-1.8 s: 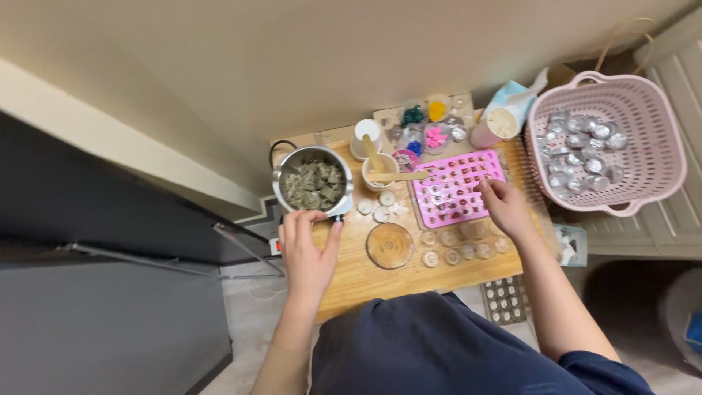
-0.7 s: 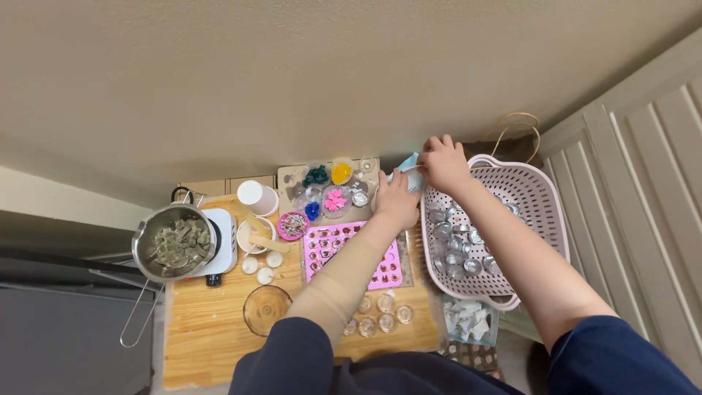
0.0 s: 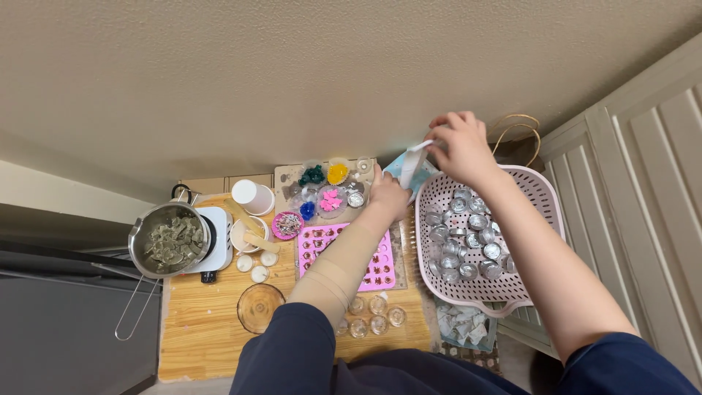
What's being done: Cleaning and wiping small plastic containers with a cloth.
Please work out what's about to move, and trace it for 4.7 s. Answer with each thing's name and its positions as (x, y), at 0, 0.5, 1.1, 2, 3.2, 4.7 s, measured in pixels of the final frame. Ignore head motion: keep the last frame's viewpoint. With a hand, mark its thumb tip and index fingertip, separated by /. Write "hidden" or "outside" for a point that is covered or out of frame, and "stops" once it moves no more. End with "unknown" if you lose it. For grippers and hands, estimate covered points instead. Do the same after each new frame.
white tissue cloth: (414, 160) (477, 138) (393, 253) (396, 287) (406, 283) (378, 288)
left hand: (400, 206)/(406, 194) (408, 200)/(406, 180) (378, 254)/(378, 247) (318, 301)/(299, 281) (321, 286)/(322, 286) (282, 266)/(284, 261)
right hand: (430, 150)/(431, 142) (492, 124)/(482, 110) (416, 239)/(404, 226) (408, 268)/(404, 256) (418, 265)/(414, 256) (393, 270)/(391, 260)

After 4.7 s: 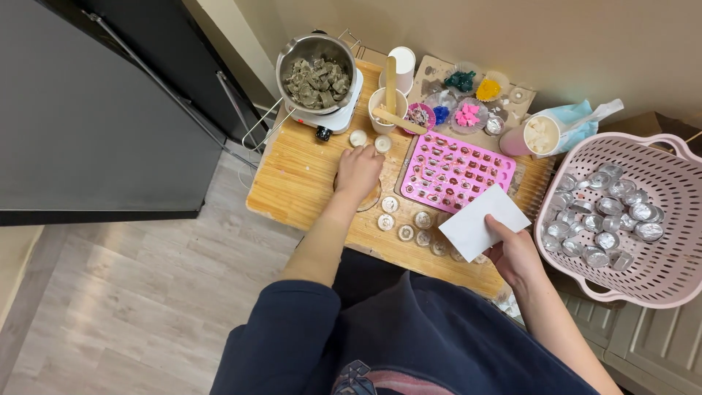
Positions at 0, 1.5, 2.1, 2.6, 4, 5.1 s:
white tissue cloth: (484, 222) (485, 223) (477, 222) (479, 221) (460, 213) (467, 234)
small clear plastic tealight cup: (389, 204) (389, 204) (389, 204) (389, 204) (431, 207) hidden
left hand: (376, 166)/(380, 163) (382, 163)/(382, 164) (308, 76)/(302, 81) (367, 144)/(358, 135) (448, 228)/(438, 191) (480, 218)/(454, 213)
right hand: (491, 217)/(487, 209) (492, 217)/(488, 211) (484, 218)/(481, 209) (486, 216)/(483, 209) (532, 213)/(458, 198) (461, 228)/(453, 230)

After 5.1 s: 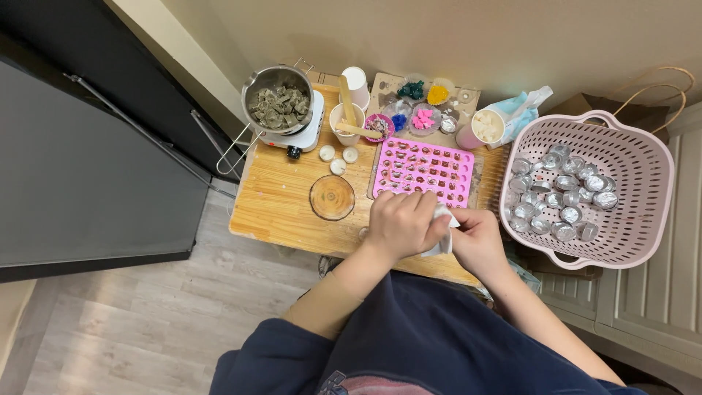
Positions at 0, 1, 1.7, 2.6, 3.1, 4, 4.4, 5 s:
white tissue cloth: (443, 228) (448, 214) (438, 225) (438, 220) (430, 220) (421, 235) (414, 227) (418, 221)
left hand: (450, 211)/(427, 210) (439, 193)/(432, 213) (435, 200)/(418, 204) (432, 194)/(426, 206) (430, 206)/(418, 202) (419, 201)/(409, 205) (411, 217)/(407, 208) (413, 201)/(408, 211)
right hand: (438, 224)/(432, 227) (444, 208)/(445, 200) (427, 215)/(425, 218) (434, 210)/(433, 203) (425, 215)/(426, 211) (416, 221)/(410, 225) (416, 217)/(417, 210) (414, 213)/(417, 212)

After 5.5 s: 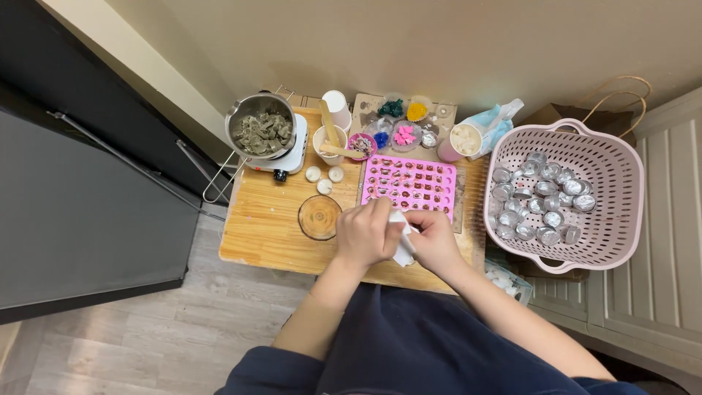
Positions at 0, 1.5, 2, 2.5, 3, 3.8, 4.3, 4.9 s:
white tissue cloth: (403, 238) (446, 216) (450, 220) (450, 222) (452, 223) (419, 235) (412, 238) (426, 208)
small clear plastic tealight cup: hidden (372, 222) (358, 227) (354, 226) (360, 222) (382, 229) (400, 235) (377, 224)
left hand: (404, 216)/(388, 212) (376, 235)/(372, 213) (360, 238)/(352, 222) (348, 238)/(344, 218) (364, 230)/(360, 210) (400, 232)/(404, 208) (405, 246)/(403, 221) (383, 236)/(382, 208)
right hand: (394, 228)/(391, 227) (455, 212)/(447, 214) (459, 214)/(451, 217) (459, 215)/(452, 220) (461, 216)/(453, 220) (419, 225)/(422, 217) (407, 236)/(413, 225) (430, 201)/(436, 194)

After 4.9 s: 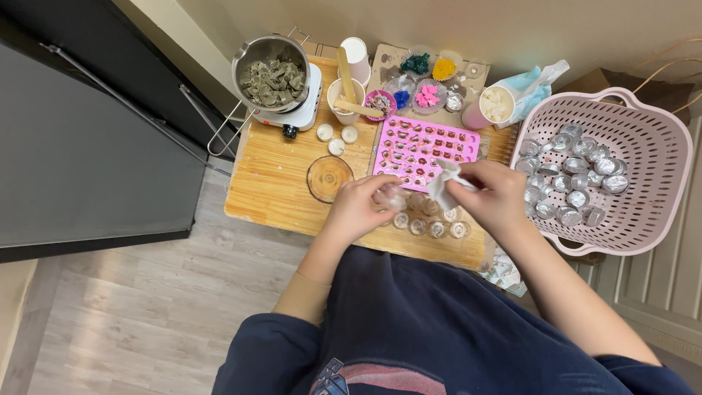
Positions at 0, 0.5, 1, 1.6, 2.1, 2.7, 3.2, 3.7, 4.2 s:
white tissue cloth: (445, 184) (524, 222) (549, 256) (532, 260) (446, 195) (450, 185) (426, 187) (403, 177) (398, 197)
small clear plastic tealight cup: (392, 197) (370, 201) (369, 201) (396, 195) (427, 189) (442, 190) hidden hidden hidden
left hand: (396, 211)/(398, 181) (377, 213)/(374, 184) (377, 207)/(376, 179) (387, 200)/(384, 200) (423, 186)/(412, 186) (435, 202)/(441, 172) (426, 186)/(403, 171) (391, 167)/(384, 187) (387, 185)/(376, 185)
right hand: (451, 177)/(458, 170) (535, 226)/(532, 224) (566, 260)/(569, 257) (545, 256)/(551, 255) (459, 200)/(460, 194) (451, 195)/(443, 184) (423, 193)/(415, 193) (396, 174)/(397, 173) (386, 190)/(379, 196)

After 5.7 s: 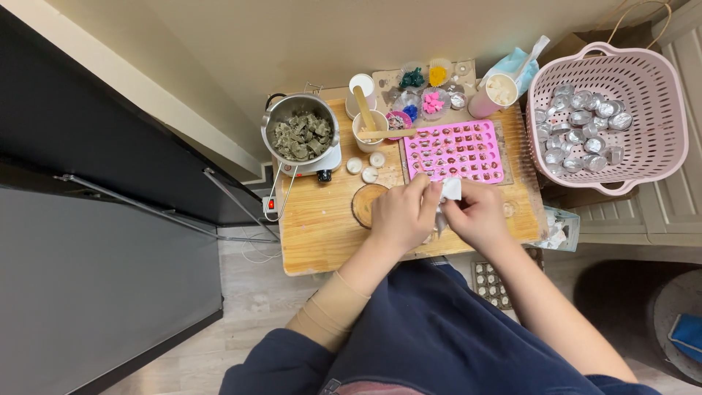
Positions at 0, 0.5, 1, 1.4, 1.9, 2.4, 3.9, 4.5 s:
white tissue cloth: (449, 193) (444, 199) (447, 202) (449, 198) (443, 197) (439, 195) (436, 191) (467, 184)
left hand: (439, 184)/(427, 196) (430, 190)/(426, 206) (437, 201)/(428, 197) (437, 193)/(428, 205) (426, 181)/(423, 204) (430, 190)/(420, 198) (429, 202)/(432, 190) (408, 202)/(438, 194)
right hand: (442, 197)/(440, 199) (436, 202)/(439, 204) (439, 207)/(435, 209) (441, 198)/(440, 200) (444, 203)/(440, 199) (424, 197)/(424, 206) (437, 193)/(442, 195) (476, 182)/(472, 181)

